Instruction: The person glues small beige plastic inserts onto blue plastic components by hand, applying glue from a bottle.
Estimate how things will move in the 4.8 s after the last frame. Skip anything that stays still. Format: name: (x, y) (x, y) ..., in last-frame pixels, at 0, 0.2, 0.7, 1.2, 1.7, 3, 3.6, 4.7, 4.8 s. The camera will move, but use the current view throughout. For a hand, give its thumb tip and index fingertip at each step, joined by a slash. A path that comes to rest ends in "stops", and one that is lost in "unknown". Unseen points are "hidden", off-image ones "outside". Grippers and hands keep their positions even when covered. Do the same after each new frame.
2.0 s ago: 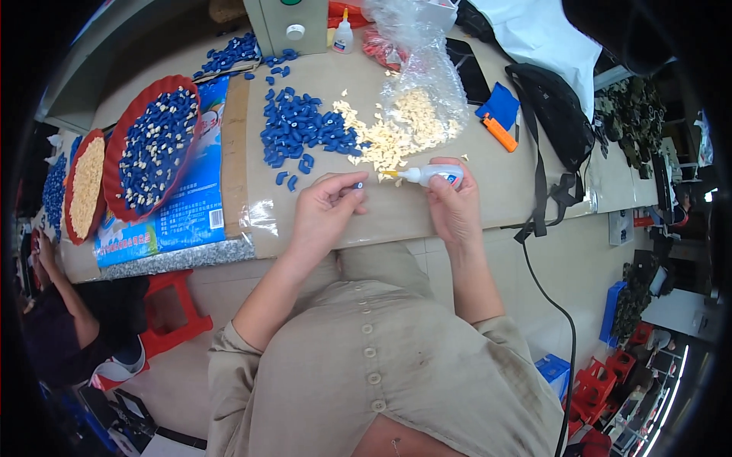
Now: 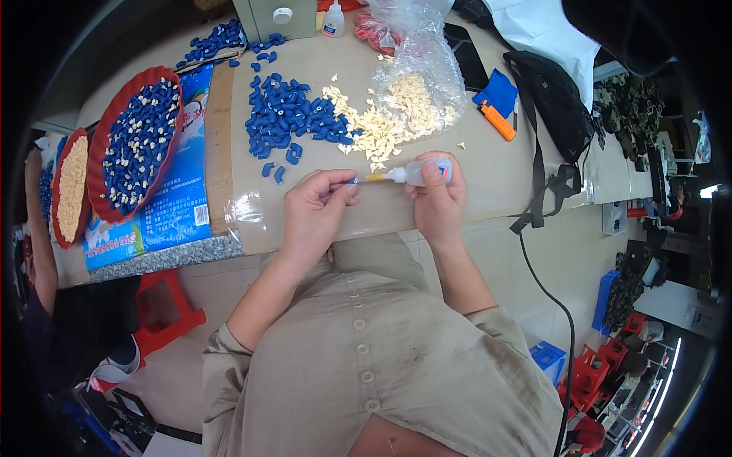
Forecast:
white glue bottle with yellow nozzle: (419, 174) (435, 161) (417, 181) (422, 166) (404, 183) (403, 186) (408, 177) (416, 176) (416, 176)
curved blue plastic component: (350, 182) (351, 179) (354, 182) (353, 182) (357, 185) (365, 192) hidden (327, 194) (327, 194)
curved blue plastic component: (279, 174) (279, 174) (279, 174) (279, 174) (279, 174) (279, 174) (279, 179) (348, 174) (348, 174)
small beige plastic insert: hidden (393, 172) (392, 171) (379, 177) (366, 183) (370, 192) hidden hidden hidden
left hand: (352, 189)/(353, 176) (354, 188)/(354, 174) (354, 191)/(357, 177) (354, 190)/(356, 177) (357, 193)/(360, 183) (357, 197)/(363, 190) (273, 190)/(276, 172) (349, 183)/(354, 166) (349, 183)/(354, 167)
right hand: (429, 167)/(423, 161) (441, 164)/(439, 154) (403, 185)/(407, 172) (395, 173)/(403, 167) (376, 184)/(377, 187) (377, 192)/(379, 195) (416, 169)/(401, 160) (424, 174)/(419, 166) (425, 174)/(419, 167)

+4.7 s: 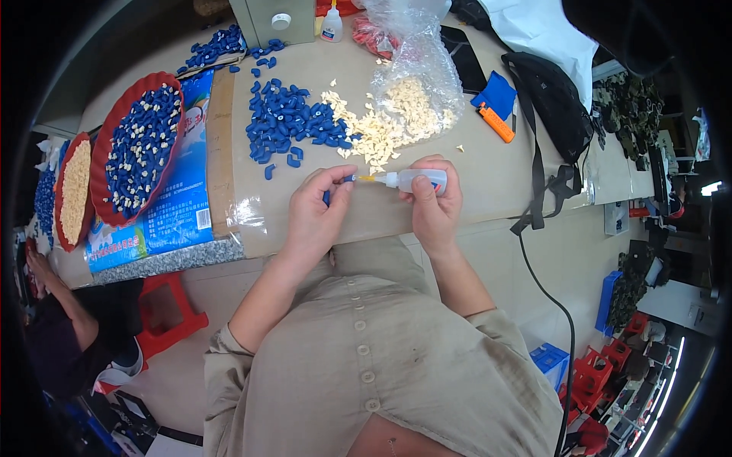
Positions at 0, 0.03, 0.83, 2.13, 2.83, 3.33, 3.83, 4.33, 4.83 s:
white glue bottle with yellow nozzle: (415, 179) (415, 179) (413, 179) (404, 150) (450, 158) (432, 181) (424, 179) (419, 184) (410, 188)
curved blue plastic component: (327, 198) (327, 198) (327, 198) (334, 201) (334, 200) (336, 205) (335, 206) stops
curved blue plastic component: (348, 178) (348, 178) (349, 179) (359, 182) (358, 181) (361, 186) (361, 188) (367, 191) (370, 194)
left hand: (349, 187)/(354, 170) (349, 187)/(354, 171) (351, 189)/(355, 173) (360, 190)/(362, 177) (358, 189)/(359, 175) (362, 195)/(363, 183) (362, 198)/(364, 185) (367, 200)/(370, 188) (368, 201)/(372, 189)
right hand: (423, 177)/(418, 169) (423, 177)/(418, 170) (417, 177)/(415, 171) (394, 151)/(398, 146) (429, 156)/(431, 155) (419, 183)/(424, 174) (416, 181)/(422, 172) (394, 189)/(392, 187) (388, 193)/(386, 193)

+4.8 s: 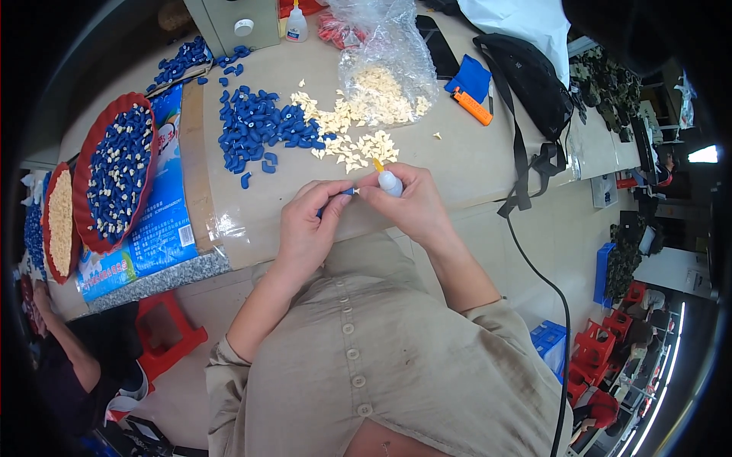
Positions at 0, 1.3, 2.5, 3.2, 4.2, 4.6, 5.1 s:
white glue bottle with yellow nozzle: (389, 182) (390, 183) (387, 186) (386, 169) (404, 166) (401, 172) (397, 171)
curved blue plastic component: (245, 181) (245, 181) (245, 181) (252, 176) (330, 172) stops
left hand: (347, 199)/(350, 186) (346, 203)/(345, 193) (345, 203)/(349, 193) (255, 191)/(252, 179) (337, 180)/(336, 169) stops
right hand: (366, 189)/(365, 189) (363, 194)/(366, 195) (363, 196)/(365, 199) (398, 159)/(384, 148) (411, 161)/(405, 153) (406, 168)/(401, 162) (400, 167)/(400, 163)

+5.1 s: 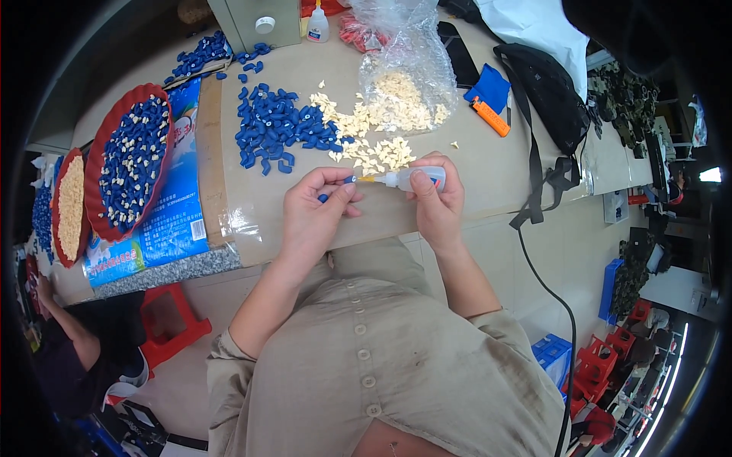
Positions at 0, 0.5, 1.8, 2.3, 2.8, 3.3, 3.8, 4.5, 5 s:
white glue bottle with yellow nozzle: (414, 178) (430, 164) (411, 167) (409, 185) (403, 189) (398, 190) (400, 185) stops
curved blue plastic component: (349, 179) (349, 180) (357, 190) (359, 190) (364, 195) (364, 199) (366, 195) (363, 191) hidden
left hand: (354, 186)/(354, 176) (353, 186)/(353, 176) (357, 196)/(358, 183) (360, 199)/(362, 189) (361, 203)/(364, 194) (359, 207)/(366, 198) (359, 201)/(364, 194) (356, 198)/(360, 190) (279, 169)/(275, 174)
right hand: (417, 174)/(416, 170) (438, 165)/(434, 156) (400, 176)/(412, 175) (379, 189)/(381, 189) (381, 196)/(380, 199) (376, 196)/(375, 201) (377, 195)/(376, 198) (380, 187)/(377, 191) (411, 174)/(393, 163)

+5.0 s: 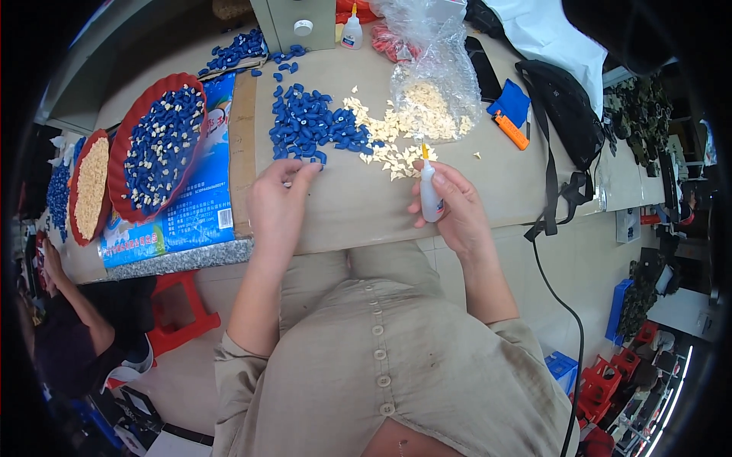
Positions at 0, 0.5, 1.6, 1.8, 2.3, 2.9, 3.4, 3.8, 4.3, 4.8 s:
white glue bottle with yellow nozzle: (430, 191) (433, 180) (442, 182) (443, 182) (439, 182) (460, 177) (446, 181) (431, 177) (439, 175) (438, 176)
curved blue plastic component: (317, 165) (349, 183) (378, 183) (378, 182) (379, 183) (377, 185) (383, 193) stops
left hand: (310, 167)/(304, 172) (349, 188)/(342, 176) (383, 192)/(376, 182) (382, 192)/(376, 182) (384, 192)/(379, 182) (384, 194)/(379, 183) (389, 200)/(386, 189) stops
right hand: (436, 180)/(419, 169) (439, 178)/(436, 169) (449, 177)/(444, 174) (449, 176)/(445, 174) (444, 177)/(443, 175) (458, 178)/(464, 163) (433, 181)/(436, 178) (423, 180)/(429, 174) (429, 176)/(432, 175) (420, 181)/(427, 180)

